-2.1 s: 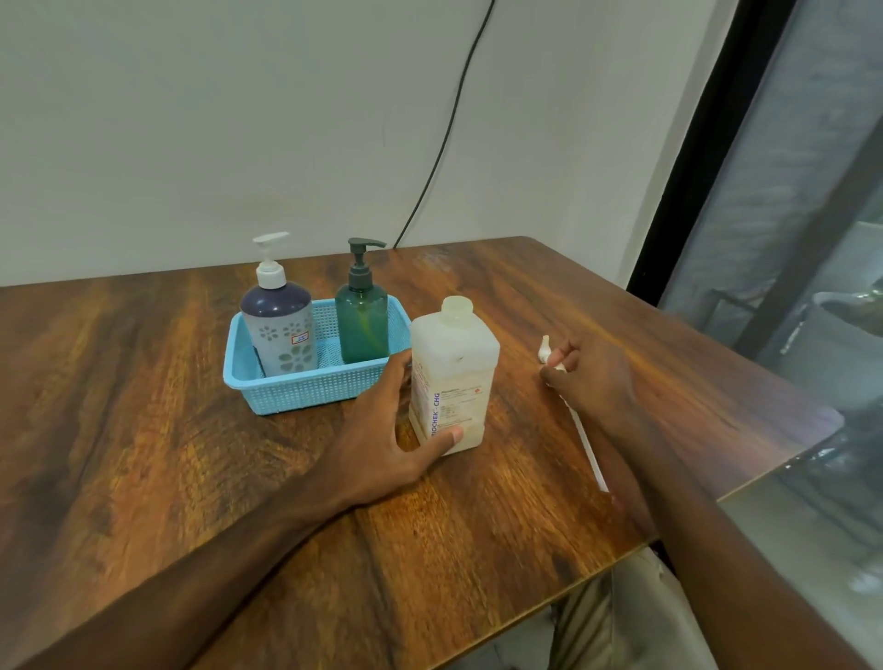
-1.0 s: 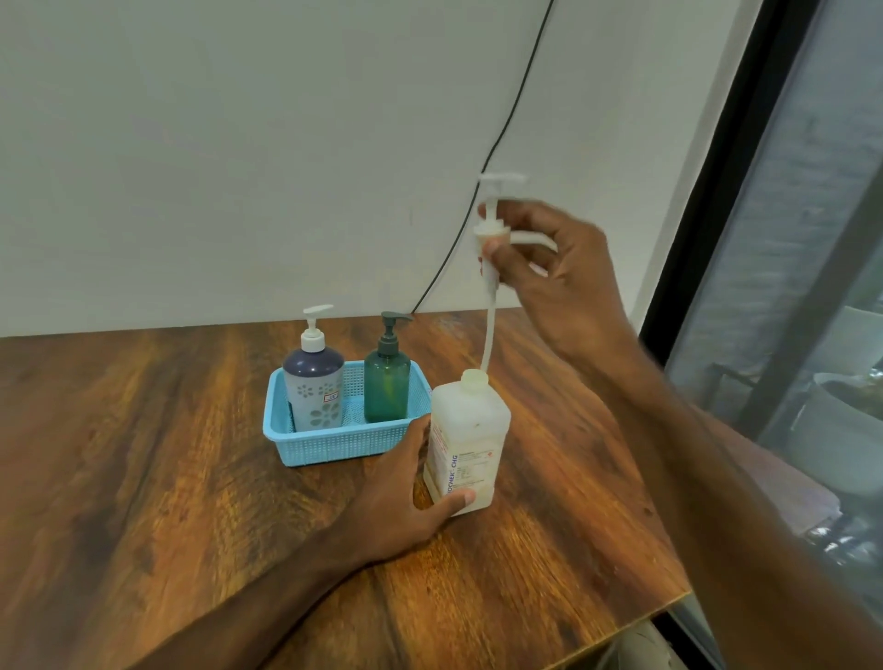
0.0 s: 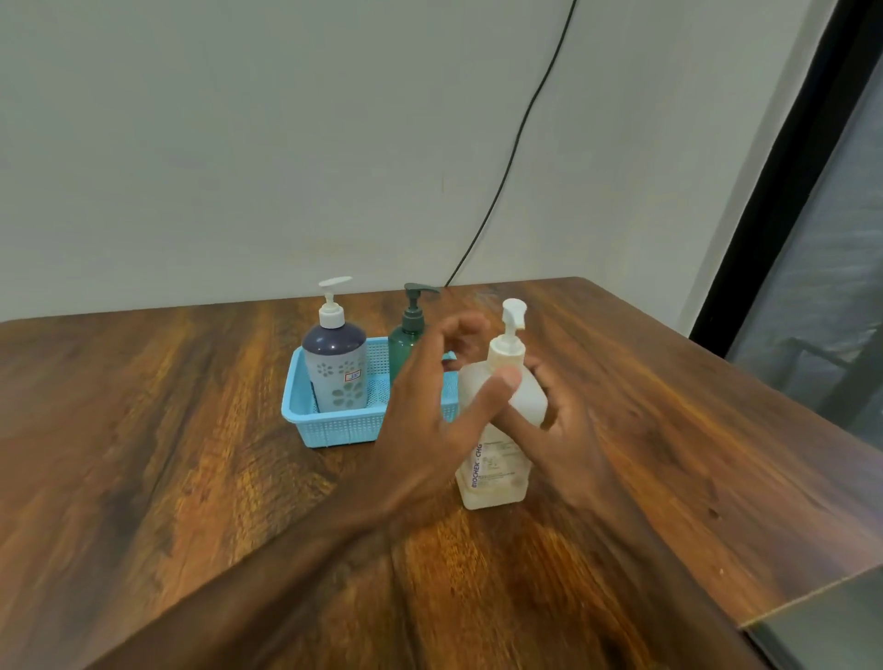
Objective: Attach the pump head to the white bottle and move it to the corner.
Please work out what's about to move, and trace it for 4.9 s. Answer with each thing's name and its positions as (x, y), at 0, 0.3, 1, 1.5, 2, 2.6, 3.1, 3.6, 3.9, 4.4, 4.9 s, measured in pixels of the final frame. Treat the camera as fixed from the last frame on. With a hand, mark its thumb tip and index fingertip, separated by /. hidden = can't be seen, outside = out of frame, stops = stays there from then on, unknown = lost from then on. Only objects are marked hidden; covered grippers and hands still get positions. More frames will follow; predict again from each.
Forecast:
white plastic bottle: (497, 437) (514, 428) (507, 429) (508, 429) (510, 429) (511, 430) (512, 430) (513, 430) (509, 425) stops
white pump head with tube: (510, 333) (539, 331) (526, 331) (524, 330) (525, 326) (529, 325) (524, 325) (530, 328) (520, 321) (522, 325) (519, 329)
left hand: (517, 372)/(493, 325) (562, 357)/(528, 328) (554, 363)/(530, 326) (548, 366)/(529, 330) (525, 366)/(542, 332) (543, 370)/(529, 323) (550, 350)/(553, 334) (535, 377)/(512, 313) (535, 426)/(516, 361) (524, 425)/(515, 364) (519, 428)/(515, 348)
right hand: (485, 398)/(499, 357) (510, 384)/(515, 361) (507, 393)/(507, 364) (505, 394)/(507, 363) (506, 396)/(509, 357) (507, 392)/(510, 359) (511, 391)/(504, 364) (540, 378)/(540, 332) (509, 341)/(501, 329) (507, 348)/(514, 329) (519, 367)/(520, 321)

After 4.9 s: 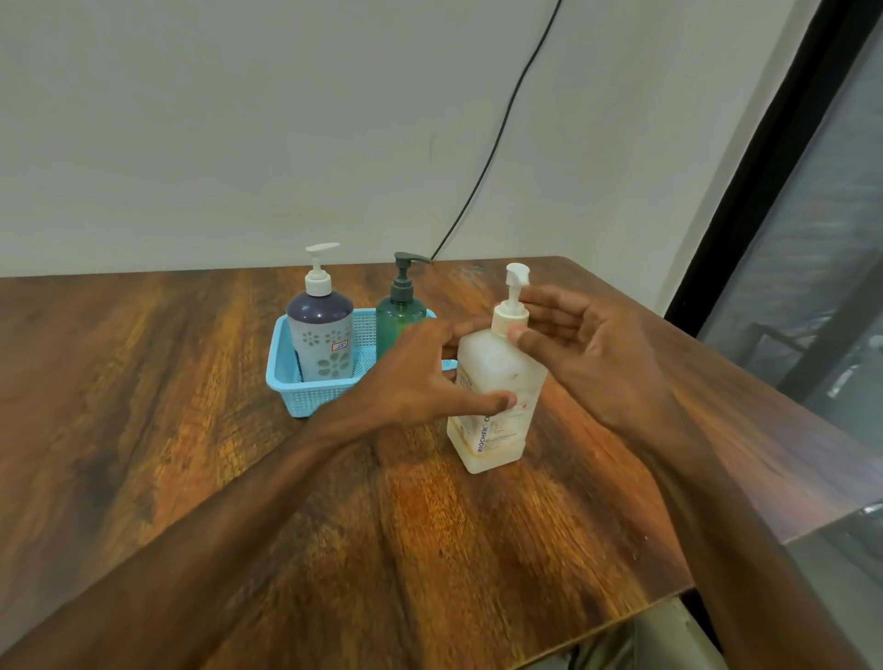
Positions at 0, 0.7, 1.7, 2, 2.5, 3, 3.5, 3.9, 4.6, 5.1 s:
left hand: (511, 397)/(508, 318) (508, 396)/(507, 322) (510, 397)/(510, 332) (511, 395)/(508, 324) (506, 397)/(508, 327) (505, 398)/(506, 330) (505, 398)/(505, 322) (504, 401)/(507, 321) (512, 407)/(493, 313) (324, 409)/(294, 354)
right hand: (514, 337)/(515, 292) (499, 321)/(521, 282) (486, 327)/(521, 303) (507, 326)/(513, 290) (490, 327)/(509, 287) (498, 323)/(500, 297) (506, 329)/(503, 305) (512, 334)/(503, 306) (519, 335)/(524, 297) (373, 434)/(390, 374)

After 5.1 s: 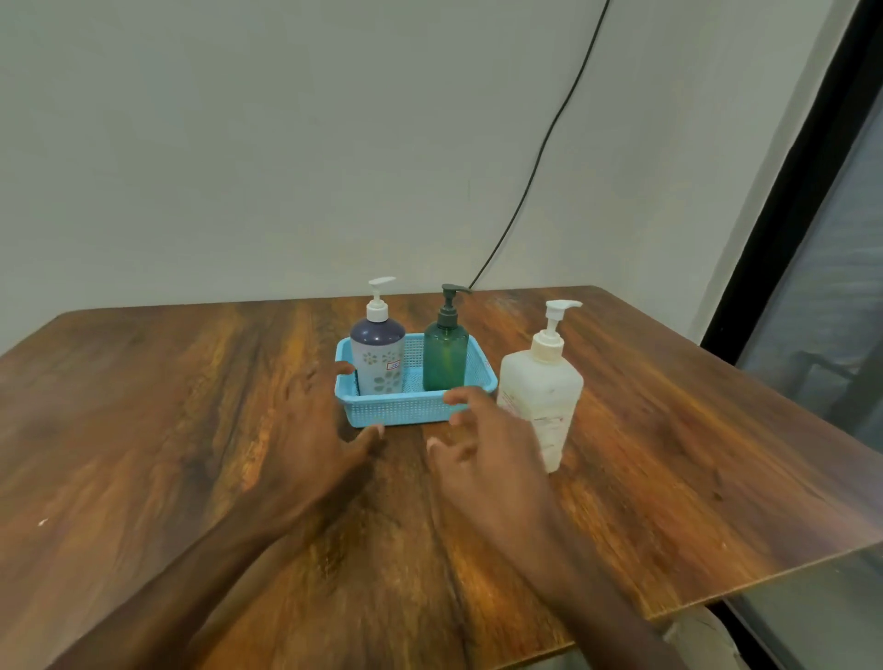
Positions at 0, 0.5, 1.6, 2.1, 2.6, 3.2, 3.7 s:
white plastic bottle: (541, 403) (541, 403) (541, 403) (541, 403) (537, 405) (593, 330) (613, 278)
white pump head with tube: (552, 329) (552, 329) (552, 329) (552, 329) (549, 326) (611, 265) (631, 230)
blue basket with two dispensers: (415, 387) (408, 381) (407, 338) stops
left hand: (383, 419)/(358, 371) (381, 409)/(366, 392) (382, 364)/(360, 325) (473, 411)/(460, 383) (495, 416)/(491, 389) (529, 364)/(527, 351) (585, 354)/(565, 332)
right hand: (429, 438)/(442, 387) (425, 391)/(436, 386) (429, 325)/(443, 322) (530, 430)/(554, 412) (498, 421)/(562, 376) (564, 337)/(609, 319) (596, 282)/(630, 275)

